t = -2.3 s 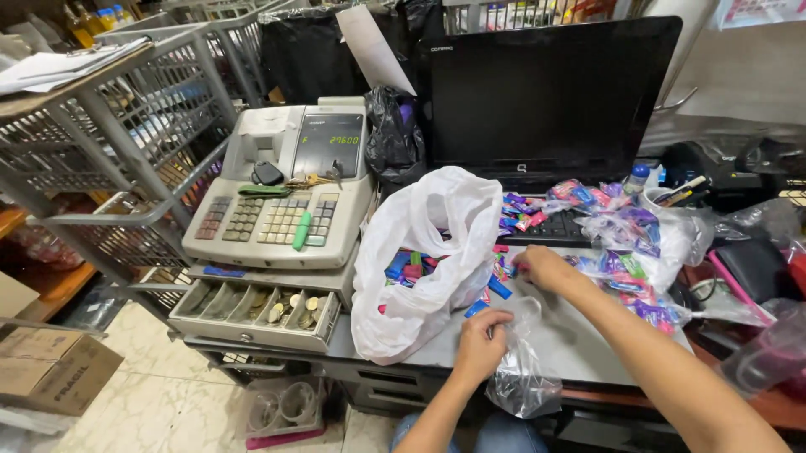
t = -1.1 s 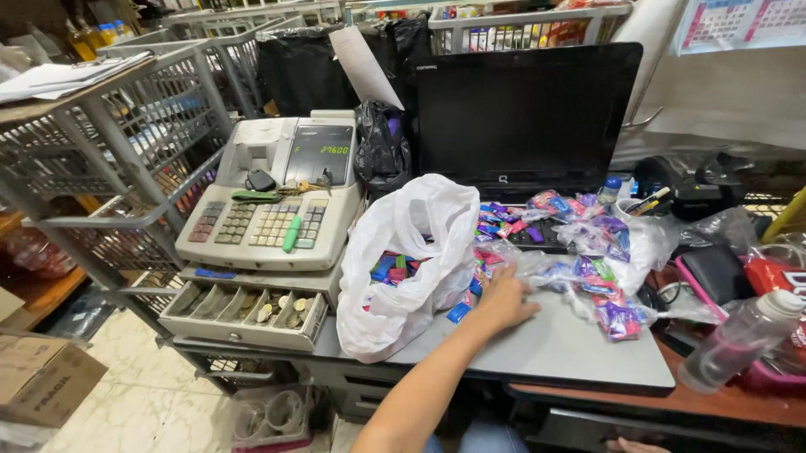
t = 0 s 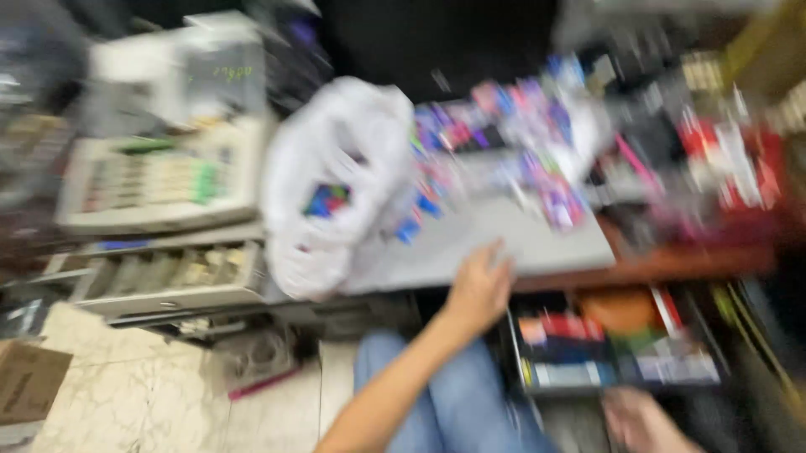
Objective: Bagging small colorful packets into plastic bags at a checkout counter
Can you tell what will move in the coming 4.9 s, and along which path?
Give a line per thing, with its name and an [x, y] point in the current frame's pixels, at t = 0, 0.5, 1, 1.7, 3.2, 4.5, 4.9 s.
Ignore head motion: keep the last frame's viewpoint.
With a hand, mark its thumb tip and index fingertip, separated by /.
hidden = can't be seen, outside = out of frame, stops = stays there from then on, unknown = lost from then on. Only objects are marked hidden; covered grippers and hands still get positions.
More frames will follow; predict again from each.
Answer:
black desk drawer: [611, 342] [620, 358] stops
red cardboard box: [569, 327] [574, 354] [585, 352] [520, 331] [497, 262] [482, 251] [462, 249]
left hand: [507, 281]/[513, 266] [549, 349]/[556, 351] [571, 354]/[572, 340] [528, 346]/[522, 305] [504, 290]/[483, 255] [487, 281]/[484, 249] [477, 272]/[474, 231]
right hand: [590, 373]/[584, 378] [609, 358]/[609, 346] [615, 355]/[609, 331] [549, 334]/[539, 309] [501, 274]/[495, 270] [500, 248]/[491, 248] [553, 315]/[551, 311]

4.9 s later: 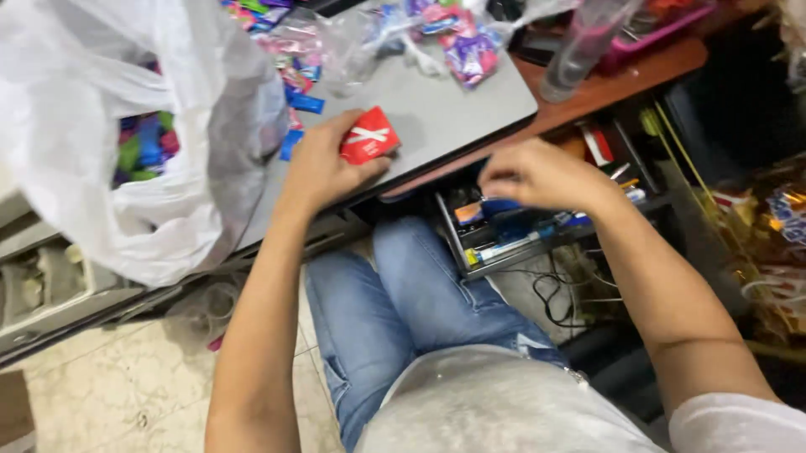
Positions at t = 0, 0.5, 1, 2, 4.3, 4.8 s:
red cardboard box: [369, 136] [376, 152] [377, 152] [373, 96] hidden hidden
orange and blue box: [479, 211] [485, 210] [510, 210] hidden [409, 128] [409, 128]
left hand: [384, 164]/[367, 113] [393, 180]/[372, 133] [392, 177]/[371, 131] [403, 129]/[348, 55] [360, 81]/[350, 60] [365, 77]/[354, 54]
right hand: [477, 185]/[475, 180] [494, 199]/[493, 183] [542, 221]/[539, 188] [385, 111]/[391, 50] unknown

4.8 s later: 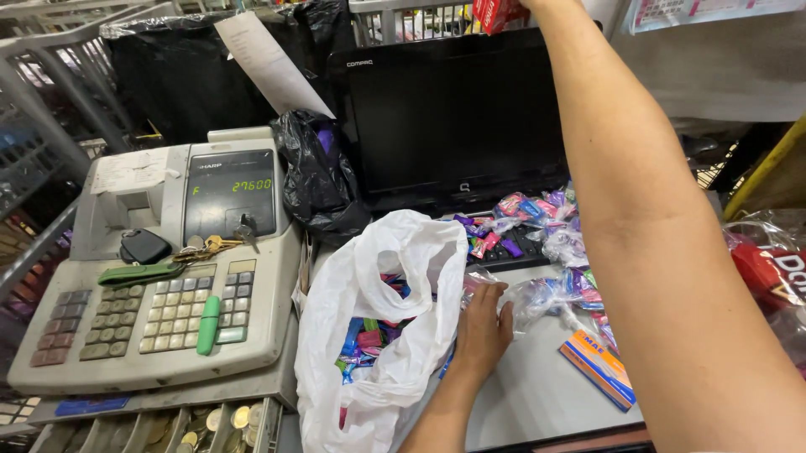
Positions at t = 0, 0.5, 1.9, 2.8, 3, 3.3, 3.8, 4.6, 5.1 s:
small clear plastic bag: [526, 302] [526, 302] [526, 302] [528, 339] [528, 354] [580, 421] [527, 392] [515, 361] [524, 388]
orange and blue box: [600, 369] [600, 369] [600, 369] [613, 373] outside outside outside stops
pink candy packet: hidden hidden hidden hidden hidden hidden hidden [497, 330] [508, 380]
left hand: [508, 304]/[505, 287] [510, 302]/[507, 286] [485, 305]/[489, 291] [505, 341]/[513, 342] [496, 351]/[520, 350] [542, 411]/[574, 390] [495, 404]/[512, 374] [491, 366]/[497, 339] [508, 392]/[512, 354]

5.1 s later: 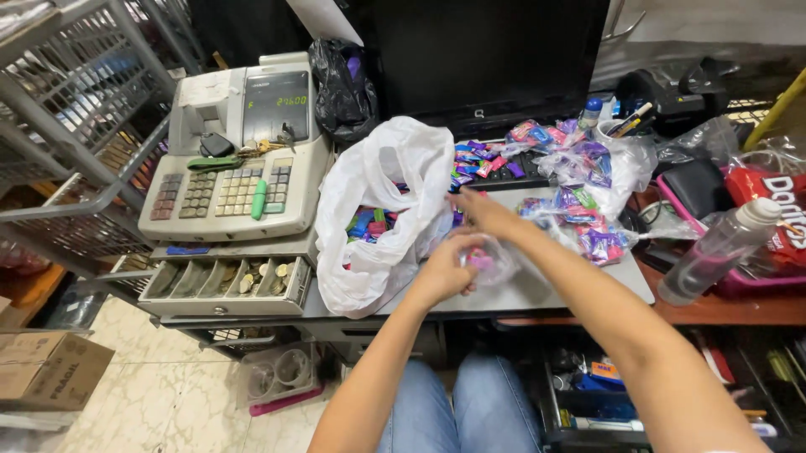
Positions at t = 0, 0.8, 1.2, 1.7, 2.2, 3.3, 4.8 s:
small clear plastic bag: [486, 262] [480, 235] [484, 230] [480, 231] [468, 227] [440, 222] [447, 225]
green candy packet: hidden [501, 166] [470, 226] [472, 221] hidden [434, 205] hidden
left hand: [476, 267]/[486, 243] [465, 231]/[467, 215] [470, 232]/[469, 209] [467, 237]/[470, 217] [462, 223]/[466, 203] [425, 204]/[422, 188] [430, 217]/[432, 193]
right hand: [455, 234]/[449, 202] [490, 177]/[492, 160] [504, 219]/[492, 198] [503, 203]/[508, 195] [471, 224]/[462, 214] [485, 198]/[485, 198] [501, 222]/[491, 219]

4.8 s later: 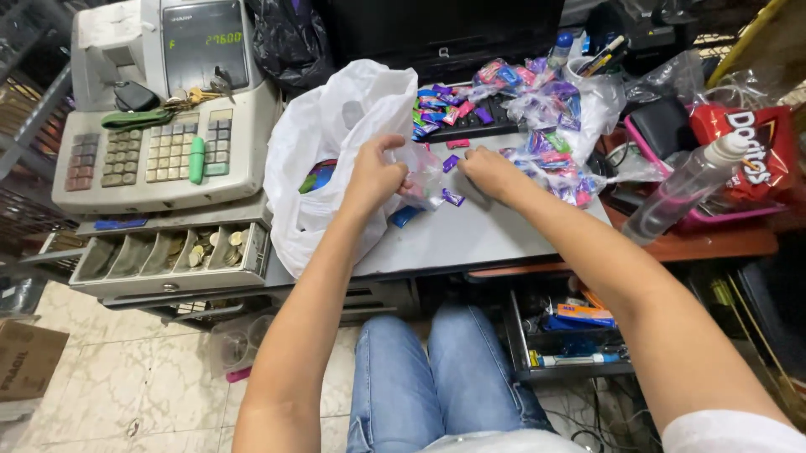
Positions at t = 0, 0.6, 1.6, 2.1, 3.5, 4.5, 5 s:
small clear plastic bag: [422, 179] [436, 172] [433, 184] [421, 177] [389, 160] [410, 169] [426, 161]
purple candy packet: [452, 198] [452, 198] [452, 198] [454, 181] hidden hidden hidden
purple candy packet: [451, 162] [427, 125] hidden hidden hidden hidden hidden
red candy packet: hidden hidden hidden hidden hidden [462, 116] [428, 121]
left hand: [403, 171]/[403, 143] [419, 163]/[419, 137] [427, 163]/[427, 137] [408, 163]/[408, 138] [349, 155]/[333, 129] [393, 150]/[385, 122] [420, 144]/[415, 113]
right hand: [476, 172]/[466, 169] [434, 133]/[424, 108] [434, 138]/[426, 138] [452, 189]/[447, 178] [419, 181]/[421, 160] [459, 133]/[465, 119] [436, 127]/[431, 117]

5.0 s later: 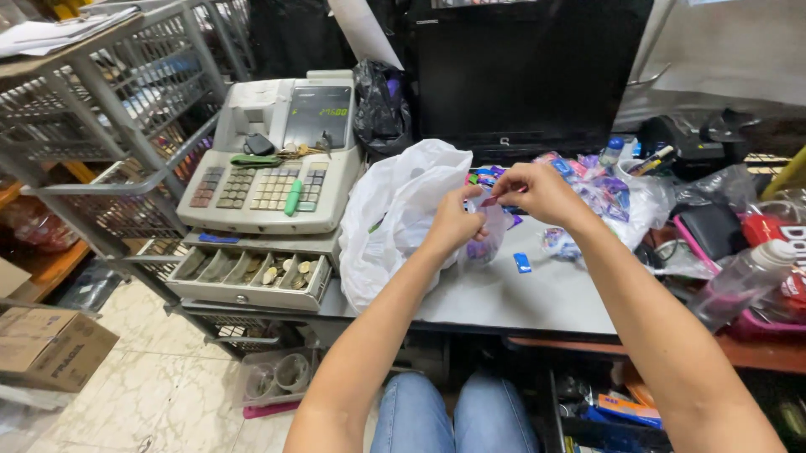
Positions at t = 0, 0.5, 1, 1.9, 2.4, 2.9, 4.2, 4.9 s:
small clear plastic bag: [484, 234] [478, 237] [473, 241] [477, 244] [477, 250] [512, 236] [525, 282] [507, 329]
purple candy packet: [514, 220] [514, 220] [514, 220] [501, 201] [493, 190] hidden hidden hidden
left hand: [481, 218]/[479, 192] [470, 217]/[466, 190] [454, 222]/[454, 194] [459, 226]/[462, 200] [481, 220]/[482, 194] [492, 231]/[511, 208] [530, 264]/[520, 249] [510, 305]/[536, 313]
right hand: [497, 206]/[494, 197] [516, 236]/[507, 222] [510, 257]/[498, 225] [483, 238]/[484, 234] [483, 208]/[489, 194] unknown

